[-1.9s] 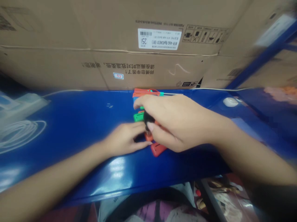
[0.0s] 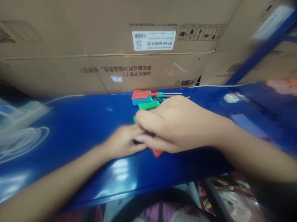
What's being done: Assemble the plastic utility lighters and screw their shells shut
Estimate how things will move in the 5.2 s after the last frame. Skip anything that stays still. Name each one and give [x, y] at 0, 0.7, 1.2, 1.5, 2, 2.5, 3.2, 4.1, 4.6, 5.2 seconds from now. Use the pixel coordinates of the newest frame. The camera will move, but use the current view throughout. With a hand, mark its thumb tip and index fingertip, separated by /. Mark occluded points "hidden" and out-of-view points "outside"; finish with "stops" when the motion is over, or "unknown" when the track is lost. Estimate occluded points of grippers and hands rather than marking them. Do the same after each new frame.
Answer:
black and yellow screwdriver: [149, 132] [144, 128] [146, 127] [146, 130] [144, 126] [143, 127] [145, 129] [157, 119] stops
left hand: [148, 143]/[151, 136] [148, 143]/[152, 136] [149, 143]/[152, 136] [148, 143]/[152, 137] [148, 143]/[152, 136] [148, 143]/[152, 134] [148, 143]/[151, 135] [148, 136]/[147, 136] [149, 135]/[145, 134] [147, 137]/[146, 136]
right hand: [146, 133]/[141, 125] [146, 131]/[139, 123] [147, 131]/[143, 124] [144, 134]/[142, 126] [145, 132]/[139, 123] [144, 132]/[137, 123] [147, 131]/[141, 125] [154, 119]/[152, 116] stops

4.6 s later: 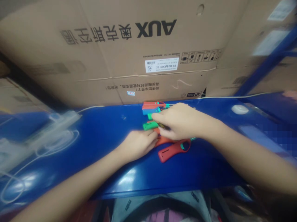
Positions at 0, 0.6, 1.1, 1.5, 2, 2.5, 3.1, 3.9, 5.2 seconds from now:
black and yellow screwdriver: [163, 126] [163, 127] [163, 128] [162, 128] [162, 128] [162, 128] [162, 128] [161, 127] [157, 116]
left hand: [157, 140]/[153, 140] [155, 143]/[154, 141] [156, 141]/[154, 140] [158, 141]/[154, 139] [157, 138]/[151, 139] [158, 139]/[154, 139] [157, 142]/[153, 143] [130, 117]/[127, 118] [152, 143]/[150, 137]
right hand: [161, 127]/[160, 124] [161, 127]/[160, 124] [161, 128]/[160, 125] [160, 128]/[160, 126] [161, 129]/[160, 127] [160, 129]/[161, 127] [161, 129]/[160, 126] [160, 131]/[164, 130] [154, 123]/[154, 119]

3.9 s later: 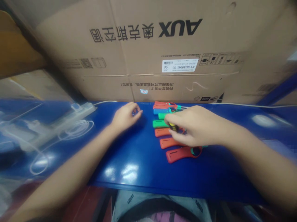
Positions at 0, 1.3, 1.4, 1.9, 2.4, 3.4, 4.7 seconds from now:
black and yellow screwdriver: [174, 127] [171, 116] [171, 115] [171, 115] [171, 116] [159, 126] [158, 122]
left hand: [142, 114]/[138, 114] [161, 143]/[159, 136] [161, 143]/[159, 136] [161, 143]/[159, 137] [168, 149]/[167, 129] [170, 152]/[171, 137] [163, 141]/[165, 137]
right hand: [173, 130]/[177, 130] [167, 122]/[168, 118] [167, 122]/[168, 118] [166, 121]/[167, 118] [160, 120]/[172, 119] [154, 128]/[154, 123] [156, 124]/[153, 114]

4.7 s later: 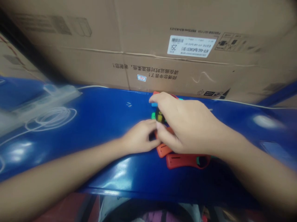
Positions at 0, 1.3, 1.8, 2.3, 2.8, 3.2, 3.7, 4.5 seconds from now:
black and yellow screwdriver: [160, 118] [162, 119] [166, 119] [165, 118] [164, 119] [165, 120] [165, 123] [166, 118]
right hand: [158, 121]/[154, 107] [164, 118]/[156, 109] [162, 119]/[158, 115] [160, 119]/[159, 114] [162, 123]/[158, 115] [159, 122]/[160, 117] [160, 123]/[160, 119] [166, 121]/[161, 113]

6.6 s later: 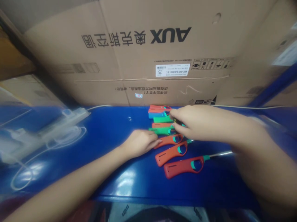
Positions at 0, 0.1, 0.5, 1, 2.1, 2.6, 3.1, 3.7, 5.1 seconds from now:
black and yellow screwdriver: [175, 120] [175, 120] [174, 120] [174, 121] [159, 122] [158, 122] [158, 124] [154, 121] [150, 120]
left hand: [161, 141]/[152, 144] [161, 141]/[152, 143] [156, 142]/[154, 144] [135, 117]/[132, 120] [153, 140]/[151, 135] [153, 140]/[151, 135] [154, 142]/[152, 137] [153, 142]/[154, 137] [156, 141]/[156, 135]
right hand: [177, 123]/[177, 125] [177, 124]/[177, 125] [176, 124]/[177, 124] [175, 125]/[176, 125] [156, 124]/[160, 124] [156, 124]/[160, 124] [156, 127]/[158, 126] [150, 121]/[153, 118] [145, 120]/[149, 120]

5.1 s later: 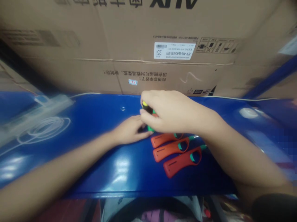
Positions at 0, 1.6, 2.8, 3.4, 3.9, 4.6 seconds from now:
right hand: [141, 109]/[146, 109] [144, 112]/[146, 108] [145, 111]/[145, 107] [148, 112]/[148, 107] [143, 112]/[146, 105] [144, 114]/[143, 108]

